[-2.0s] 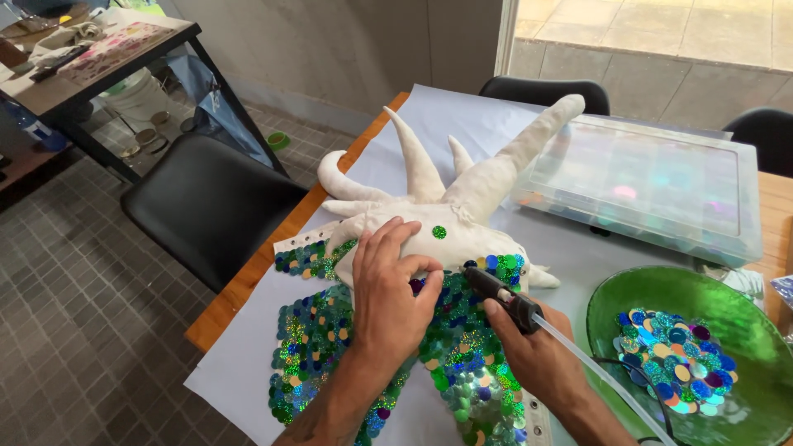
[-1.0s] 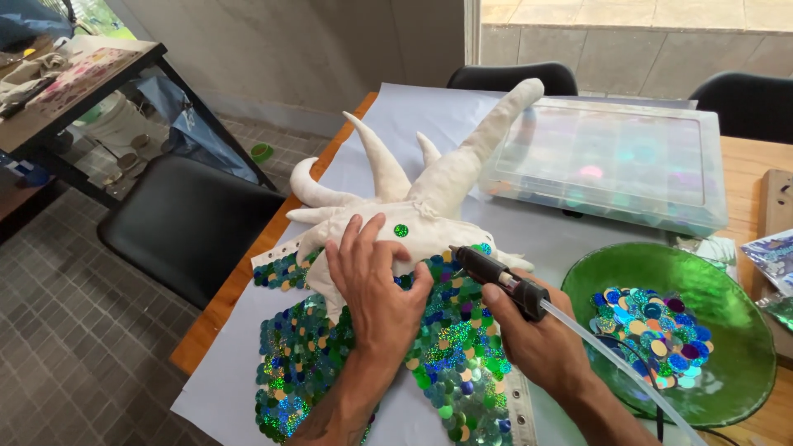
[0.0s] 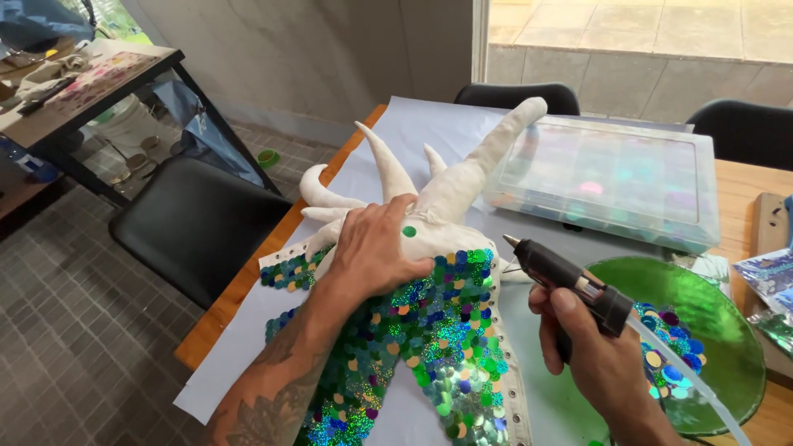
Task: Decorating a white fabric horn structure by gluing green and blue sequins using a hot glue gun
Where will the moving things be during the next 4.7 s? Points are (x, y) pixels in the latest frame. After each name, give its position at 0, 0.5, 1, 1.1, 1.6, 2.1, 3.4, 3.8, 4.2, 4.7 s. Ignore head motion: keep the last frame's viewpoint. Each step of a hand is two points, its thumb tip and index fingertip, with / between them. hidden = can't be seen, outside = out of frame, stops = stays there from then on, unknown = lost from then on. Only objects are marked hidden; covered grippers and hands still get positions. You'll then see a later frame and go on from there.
black hot glue gun: (570, 282) (586, 282) (476, 308) (471, 303) (468, 296) (470, 295) (526, 279) (559, 277) (570, 279) outside
glittery green sequin: (409, 232) (411, 228) (407, 260) (406, 264) (392, 269) (395, 268) hidden hidden hidden hidden
left hand: (430, 263)/(413, 200) (414, 233)/(405, 226) (405, 258)/(410, 253) (407, 259)/(406, 256) (388, 267)/(396, 262) (397, 267)/(396, 262) (409, 264)/(389, 229) (418, 267)/(399, 205) (420, 272)/(401, 202) (549, 301)/(553, 287)
right hand: (559, 289)/(536, 280) (576, 289)/(549, 279) (462, 314)/(483, 340) (458, 311)/(475, 334) (454, 304)/(477, 333) (455, 304)/(475, 328) (509, 293)/(496, 299) (548, 283)/(522, 286) (560, 287)/(536, 281) outside/(778, 259)

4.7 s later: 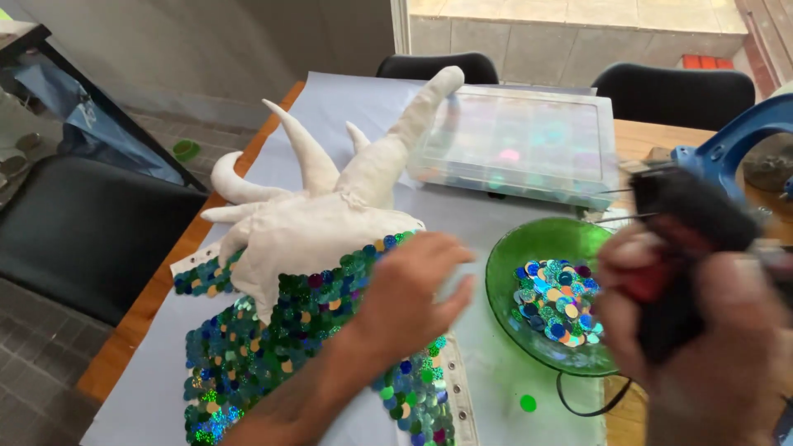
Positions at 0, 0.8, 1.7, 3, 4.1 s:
black hot glue gun: (688, 248) (747, 222) (637, 224) (542, 251) (386, 281)
dark blue sequin: hidden hidden hidden (270, 215) (309, 288)
left hand: (470, 275)/(473, 261) (548, 287)/(573, 300) (310, 220)/(307, 210) (261, 210)/(267, 218) (306, 288)/(304, 288)
right hand: (707, 257)/(659, 212) outside/(676, 255) (659, 248)/(592, 255) (528, 254)/(504, 242) (371, 292)/(394, 316)

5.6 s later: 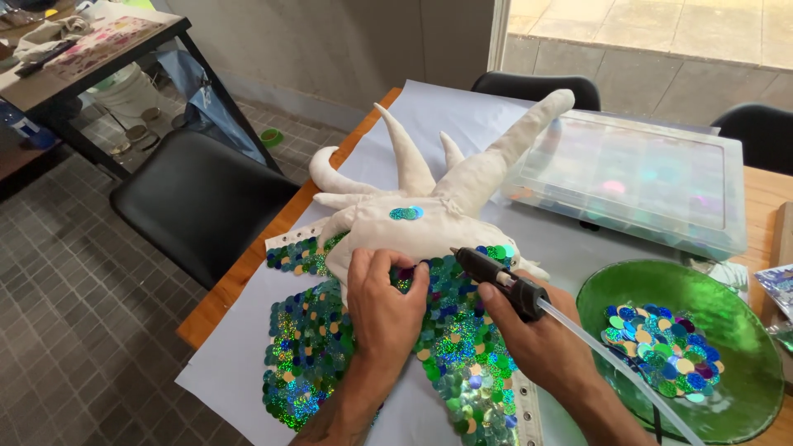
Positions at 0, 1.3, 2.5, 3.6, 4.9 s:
black hot glue gun: (499, 281) (540, 272) (463, 295) (475, 292) (488, 287)
glittery teal sequin: (396, 214) (396, 214) (397, 275) (398, 278) hidden
left hand: (420, 266)/(408, 268) (429, 274)/(399, 278) (393, 278)/(392, 273) (394, 280)/(392, 277) (411, 269)/(399, 281)
right hand: (485, 287)/(490, 311) (521, 278)/(511, 304) (447, 302)/(467, 327) (457, 301)/(466, 319) (470, 297)/(491, 323)

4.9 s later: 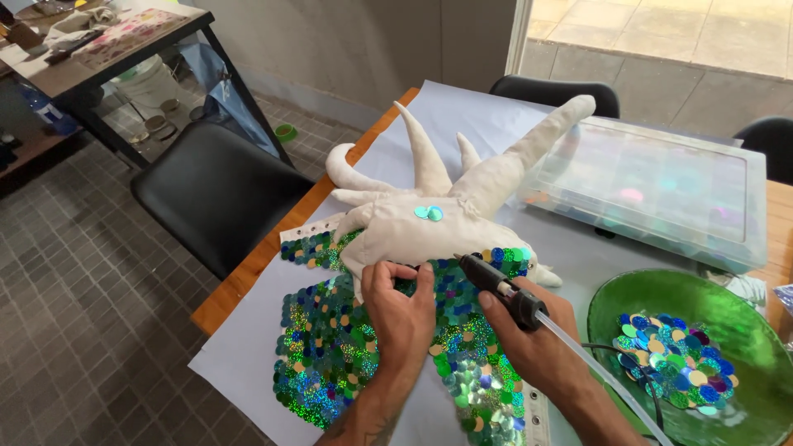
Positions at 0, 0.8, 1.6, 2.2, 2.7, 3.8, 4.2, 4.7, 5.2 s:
black hot glue gun: (502, 287) (510, 285) (632, 334) (650, 349) (653, 353) (667, 351) (721, 352) (766, 287) (702, 228)
left hand: (426, 267)/(412, 278) (434, 266)/(430, 262) (429, 274)/(420, 268) (437, 276)/(406, 207) (440, 263)/(411, 187) (435, 267)/(421, 187) (435, 264)/(416, 188) (420, 208)/(424, 208) (418, 201)/(420, 203)
right hand: (484, 296)/(503, 323) (497, 294)/(495, 310) (616, 360)/(644, 329) (653, 372)/(670, 345) (657, 382)/(670, 348) (667, 383)/(679, 352) (681, 364)/(709, 358) (720, 313)/(705, 295) (651, 252)/(647, 215)

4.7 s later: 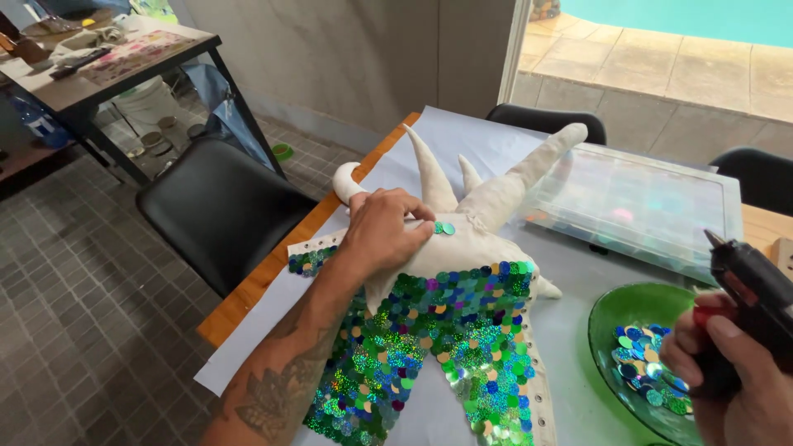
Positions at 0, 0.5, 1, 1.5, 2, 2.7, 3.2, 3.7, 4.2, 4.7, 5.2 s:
black hot glue gun: (750, 297) (693, 243) (604, 254) (580, 261) (584, 265) (733, 275) (728, 271) (557, 284) (530, 283) (515, 287) (485, 304)
dark blue sequin: (439, 228) (443, 220) (466, 248) (516, 294) (520, 300) (696, 327) (675, 318) (502, 324) (465, 315) (460, 314) (424, 291)
left hand: (432, 224)/(435, 224) (431, 217)/(432, 220) (455, 245)/(455, 245) (480, 309)/(476, 304) (464, 394)/(465, 384) (448, 346)/(443, 329) (443, 337)/(439, 335) (478, 343)/(478, 329) (460, 318)/(459, 313) (459, 323)/(457, 307) (424, 295)/(422, 291)
right hand: (711, 321)/(697, 305) (650, 264)/(644, 231) (562, 276)/(560, 262) (525, 289)/(536, 273) (530, 292)/(545, 255) (697, 320)/(714, 286) (688, 315)/(699, 296) (507, 315)/(516, 312) (487, 308)/(492, 297) (469, 310)/(480, 301) (476, 308)/(484, 330)

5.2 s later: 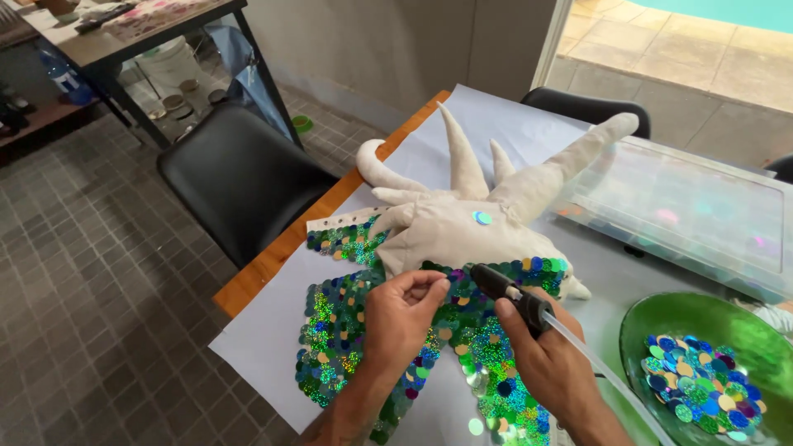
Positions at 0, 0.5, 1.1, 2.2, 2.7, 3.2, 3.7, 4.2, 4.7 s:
black hot glue gun: (513, 297) (506, 292) (517, 289) (562, 283) (593, 282) (629, 285) (620, 285) (512, 301) (491, 295)
shiny teal-green sequin: hidden hidden hidden hidden hidden (486, 216) (482, 202) (438, 266) (428, 278)
left hand: (448, 283)/(446, 278) (447, 274)/(446, 275) (453, 272)/(452, 270) (456, 270)/(436, 278) (460, 273)/(435, 276) (484, 217)/(487, 212) (478, 198)/(481, 202) (438, 272)/(437, 256) (426, 282)/(426, 264)
right hand: (504, 301)/(509, 325) (497, 297)/(511, 324) (507, 294)/(520, 320) (555, 293)/(535, 291) (591, 301)/(558, 285) (630, 299)/(588, 276) (621, 298)/(580, 279) (502, 312)/(503, 326) (480, 299)/(498, 328)

